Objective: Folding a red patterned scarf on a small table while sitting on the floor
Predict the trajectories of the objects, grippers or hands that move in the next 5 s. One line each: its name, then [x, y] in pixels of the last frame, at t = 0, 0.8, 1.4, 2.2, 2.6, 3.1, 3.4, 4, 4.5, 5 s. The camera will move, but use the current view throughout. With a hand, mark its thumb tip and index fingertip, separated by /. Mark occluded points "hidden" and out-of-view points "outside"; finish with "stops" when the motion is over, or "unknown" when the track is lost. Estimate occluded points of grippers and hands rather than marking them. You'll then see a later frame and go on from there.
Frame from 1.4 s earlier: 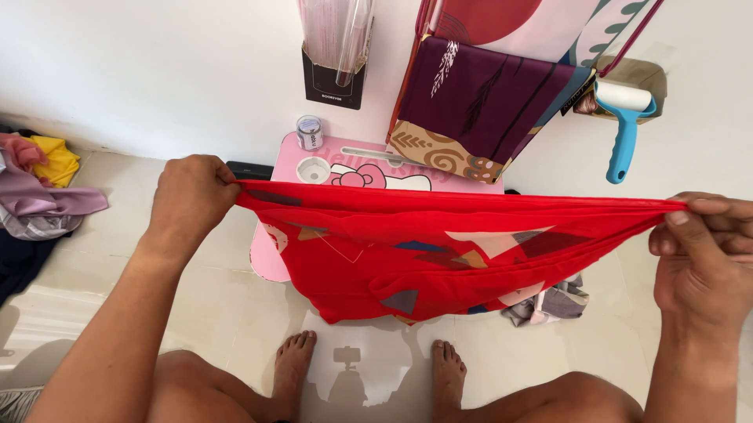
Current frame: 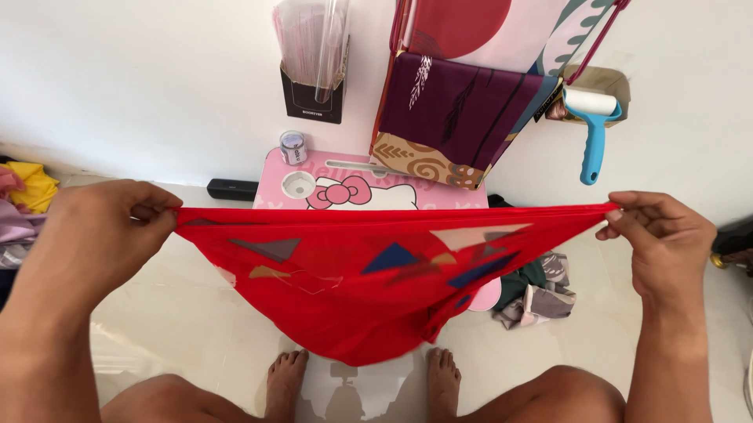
red scarf with triangle pattern: [376, 276] [380, 256] [398, 253] [395, 251] [408, 253] [401, 248] [386, 250] [390, 273] [383, 224] [401, 218]
left hand: [157, 215]/[163, 202] [167, 205]/[179, 203] [196, 218]/[200, 209] [185, 211]/[190, 201] [200, 224]/[210, 211] [177, 201]/[179, 184] [144, 185]/[129, 154] [161, 201]/[171, 192] [68, 122]/[77, 97] [115, 98]/[118, 74]
right hand: [616, 215]/[618, 197] [612, 203]/[609, 186] [631, 190]/[632, 179] [642, 190]/[644, 182] [663, 189]/[668, 179] [674, 196]/[678, 184] [690, 208]/[692, 195] [624, 221]/[623, 215] [720, 189]/[718, 171] [720, 175]/[717, 155]

